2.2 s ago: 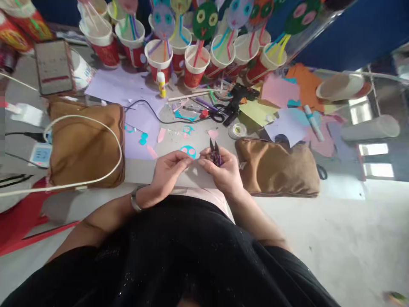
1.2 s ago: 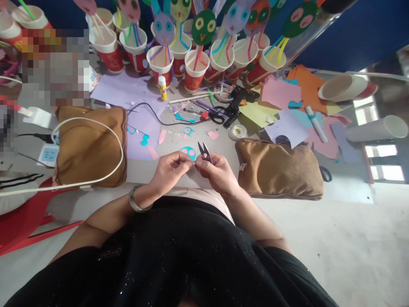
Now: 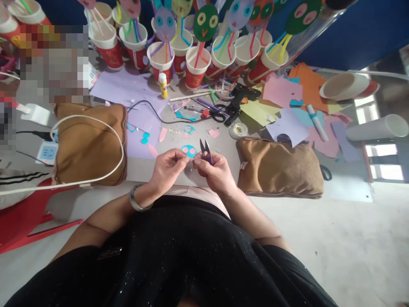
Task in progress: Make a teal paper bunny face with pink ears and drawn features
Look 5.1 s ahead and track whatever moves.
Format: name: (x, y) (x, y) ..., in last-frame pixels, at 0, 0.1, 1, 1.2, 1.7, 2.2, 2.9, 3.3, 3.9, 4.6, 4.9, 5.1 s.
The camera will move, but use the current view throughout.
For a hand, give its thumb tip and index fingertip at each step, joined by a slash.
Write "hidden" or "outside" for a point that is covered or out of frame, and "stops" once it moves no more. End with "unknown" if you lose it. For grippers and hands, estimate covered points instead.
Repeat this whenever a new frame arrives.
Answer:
purple thread snips: (206, 153) (207, 153) (206, 154) (207, 155) (209, 155) (211, 156) (214, 155) (212, 153) (209, 154) (209, 155) (214, 154) (208, 161)
left hand: (190, 157)/(186, 164) (192, 157)/(187, 165) (191, 160)/(188, 166) (191, 160)/(188, 165) (194, 161)/(191, 167) (193, 160)/(191, 166) (194, 161)/(188, 163) (197, 162)/(194, 163) (196, 163)/(192, 165) stops
right hand: (193, 158)/(197, 165) (192, 158)/(196, 165) (196, 160)/(196, 167) (195, 162)/(196, 167) (200, 162)/(199, 168) (202, 163)/(199, 169) (200, 159)/(205, 166) (198, 160)/(205, 166) (196, 160)/(203, 166) (194, 160)/(202, 167) (211, 157)/(206, 166) (211, 162)/(206, 171)

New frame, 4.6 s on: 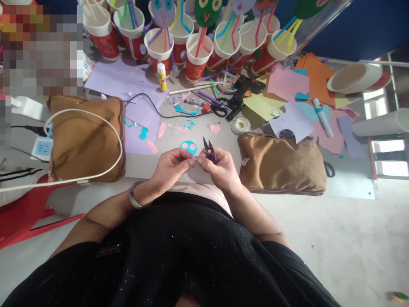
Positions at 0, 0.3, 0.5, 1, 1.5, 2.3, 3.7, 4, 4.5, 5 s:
purple thread snips: (210, 151) (215, 150) (208, 157) (215, 164) (215, 163) (214, 165) stops
tiny pink paper piece: (196, 159) (195, 160) (196, 162) (195, 166) stops
left hand: (199, 160)/(192, 161) (198, 160)/(191, 162) (198, 161)/(191, 164) (196, 165)/(192, 168) stops
right hand: (195, 156)/(202, 163) (212, 153)/(207, 163) (212, 158)/(207, 168) (204, 169)/(216, 172) (206, 168)/(216, 171) (204, 169)/(214, 172) stops

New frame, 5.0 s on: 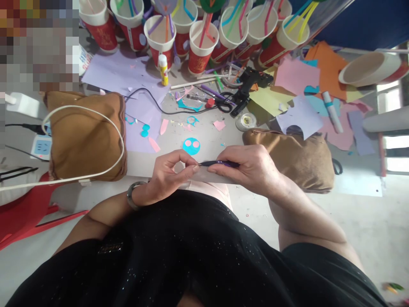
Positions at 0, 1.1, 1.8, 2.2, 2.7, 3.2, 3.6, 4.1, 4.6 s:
purple thread snips: (217, 163) (216, 163) (217, 163) (220, 154) (213, 156) (205, 149) (201, 150) (199, 149) (215, 149)
left hand: (198, 166)/(194, 168) (200, 165)/(195, 167) (200, 165)/(195, 167) (201, 161)/(195, 164) (197, 159)/(194, 165) (186, 171)/(192, 166) (189, 170)/(191, 155) stops
right hand: (208, 167)/(219, 171) (205, 165)/(217, 168) (205, 165)/(215, 170) (211, 161)/(210, 163) (198, 161)/(204, 165) (196, 150)/(200, 155) (193, 150)/(195, 155) (193, 152)/(197, 156) (210, 150)/(212, 147)

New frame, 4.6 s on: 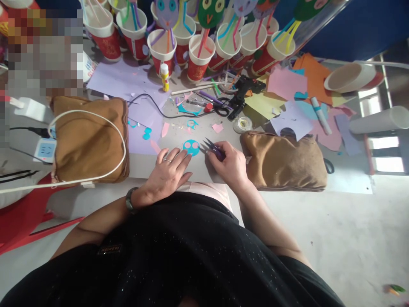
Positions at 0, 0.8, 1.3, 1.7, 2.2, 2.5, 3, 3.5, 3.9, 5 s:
purple thread snips: (214, 150) (227, 143) stops
left hand: (190, 171)/(191, 155) (192, 171)/(193, 152) (192, 167)/(195, 151) (192, 166)/(196, 150) (190, 166)/(196, 150) (191, 166)/(195, 150) (186, 149)/(189, 140) (193, 156)/(193, 151) (192, 158)/(195, 148) (192, 158)/(196, 149)
right hand: (209, 152)/(211, 148) (198, 162)/(198, 150) (197, 163)/(197, 150) (196, 164)/(197, 148) (194, 166)/(196, 148) (195, 165)/(198, 146) (195, 164)/(198, 149) stops

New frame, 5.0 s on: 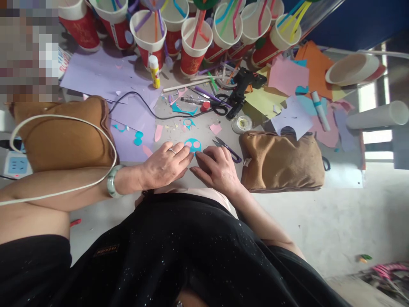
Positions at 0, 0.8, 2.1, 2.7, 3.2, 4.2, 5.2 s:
yellow glue bottle with white cap: (155, 72) (155, 72) (158, 78) (222, 145) (212, 152) (205, 155) (200, 155)
left hand: (189, 163)/(193, 153) (185, 164)/(191, 155) (186, 164)/(189, 154) (186, 164)/(188, 156) stops
right hand: (192, 169)/(194, 153) (244, 138)/(251, 119) (147, 81)/(156, 84) (213, 149)/(213, 149) (202, 159)/(199, 140) (197, 155)/(197, 152) (192, 155)/(192, 152)

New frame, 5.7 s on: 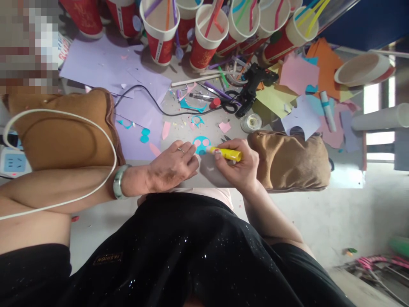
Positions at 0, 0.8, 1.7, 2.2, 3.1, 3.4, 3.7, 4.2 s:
yellow glue bottle with white cap: (226, 153) (212, 156) (225, 155) (215, 158) (168, 80) (173, 62) (171, 64) (173, 61)
right hand: (216, 152)/(219, 150) (205, 156)/(208, 155) (215, 152)/(218, 155) (208, 155)/(210, 156) (165, 92)/(168, 82) (170, 69)/(173, 65) (172, 72)/(175, 67) (214, 155)/(209, 157)

